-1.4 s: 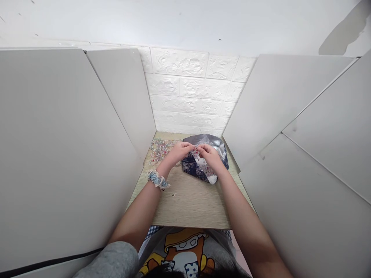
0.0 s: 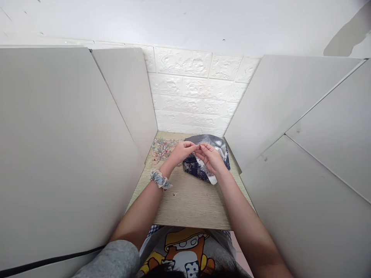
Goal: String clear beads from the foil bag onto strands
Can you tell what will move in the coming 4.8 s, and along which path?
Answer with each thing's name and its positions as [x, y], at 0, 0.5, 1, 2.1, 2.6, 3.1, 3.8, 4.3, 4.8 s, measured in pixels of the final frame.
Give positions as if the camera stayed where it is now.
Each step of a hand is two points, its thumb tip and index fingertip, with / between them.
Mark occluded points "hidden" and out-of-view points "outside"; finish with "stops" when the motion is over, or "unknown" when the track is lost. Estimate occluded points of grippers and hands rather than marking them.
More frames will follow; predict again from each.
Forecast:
right hand: [201, 146]/[201, 146] [201, 147]/[200, 147] [201, 146]/[200, 147] [200, 148]/[200, 147] [199, 150]/[199, 151] [202, 147]/[201, 150] [207, 149]/[205, 149] [207, 158]/[205, 159] [204, 152]/[201, 154]

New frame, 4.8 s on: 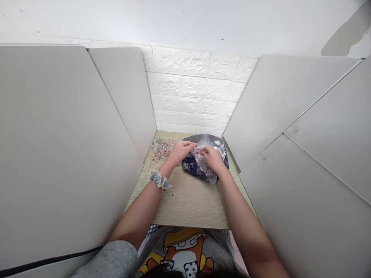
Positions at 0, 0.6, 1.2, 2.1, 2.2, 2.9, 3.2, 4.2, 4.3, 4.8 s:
left hand: [197, 145]/[198, 148] [196, 146]/[197, 148] [198, 147]/[197, 149] [197, 147]/[196, 150] [197, 148]/[196, 150] [197, 148]/[196, 151] [197, 148]/[196, 151] [201, 146]/[201, 152] [203, 149]/[202, 155] [193, 141]/[193, 147]
right hand: [203, 152]/[200, 154] [203, 145]/[200, 146] [203, 144]/[202, 146] [203, 145]/[201, 147] [202, 145]/[200, 147] [201, 146]/[199, 148] [200, 146]/[199, 147] [201, 148]/[200, 149] [201, 148]/[201, 149] [225, 142]/[226, 142]

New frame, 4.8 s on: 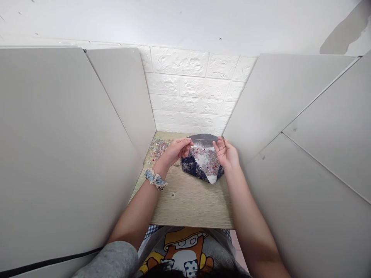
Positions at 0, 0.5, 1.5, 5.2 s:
thin beading strand with clear beads: [197, 141] [185, 142] [184, 144] [196, 150]
left hand: [192, 141]/[192, 147] [174, 131]/[179, 123] [184, 138]/[186, 131] [198, 149]/[197, 155]
right hand: [225, 141]/[226, 141] [235, 142]/[234, 143] [198, 149]/[194, 152] [208, 174]/[212, 145]

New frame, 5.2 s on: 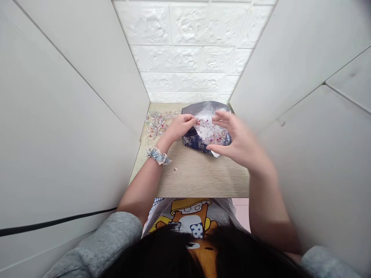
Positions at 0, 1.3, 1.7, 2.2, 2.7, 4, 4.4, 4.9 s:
thin beading strand with clear beads: [196, 121] [202, 124] [201, 127] [202, 124] [202, 124] [202, 126] [203, 125] [195, 117]
small clear bead: hidden hidden [204, 136] [203, 126] [205, 124] [203, 126] hidden hidden
left hand: [198, 119]/[198, 127] [201, 124]/[203, 131] [201, 128]/[202, 134] [204, 126]/[202, 134] [203, 125]/[198, 133] [206, 125]/[200, 136] [203, 127]/[203, 134] [196, 117]/[195, 122]
right hand: [211, 148]/[216, 111] [210, 137]/[208, 140] [206, 139]/[203, 139] [205, 130]/[203, 131] [207, 124]/[206, 123] [204, 127]/[204, 127] [210, 122]/[208, 124] [211, 132]/[208, 134]

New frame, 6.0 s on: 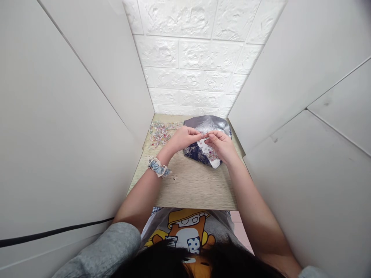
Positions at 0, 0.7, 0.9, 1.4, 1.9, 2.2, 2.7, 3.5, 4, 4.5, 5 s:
right hand: [210, 135]/[208, 135] [209, 136]/[208, 136] [208, 136]/[208, 136] [209, 137]/[207, 136] [205, 139]/[205, 141] [203, 141]/[203, 142] [206, 139]/[203, 138] [200, 139]/[200, 142] [204, 136]/[203, 136] stops

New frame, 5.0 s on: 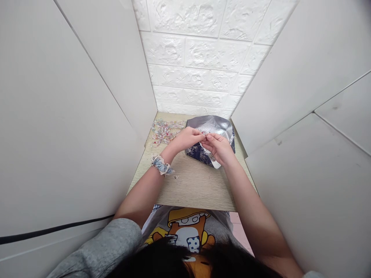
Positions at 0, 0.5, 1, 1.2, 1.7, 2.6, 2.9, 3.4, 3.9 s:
right hand: [207, 136]/[207, 136] [205, 137]/[206, 139] [205, 138]/[205, 142] [206, 136]/[204, 140] [217, 133]/[214, 135] [212, 144]/[210, 148] [209, 136]/[209, 136] stops

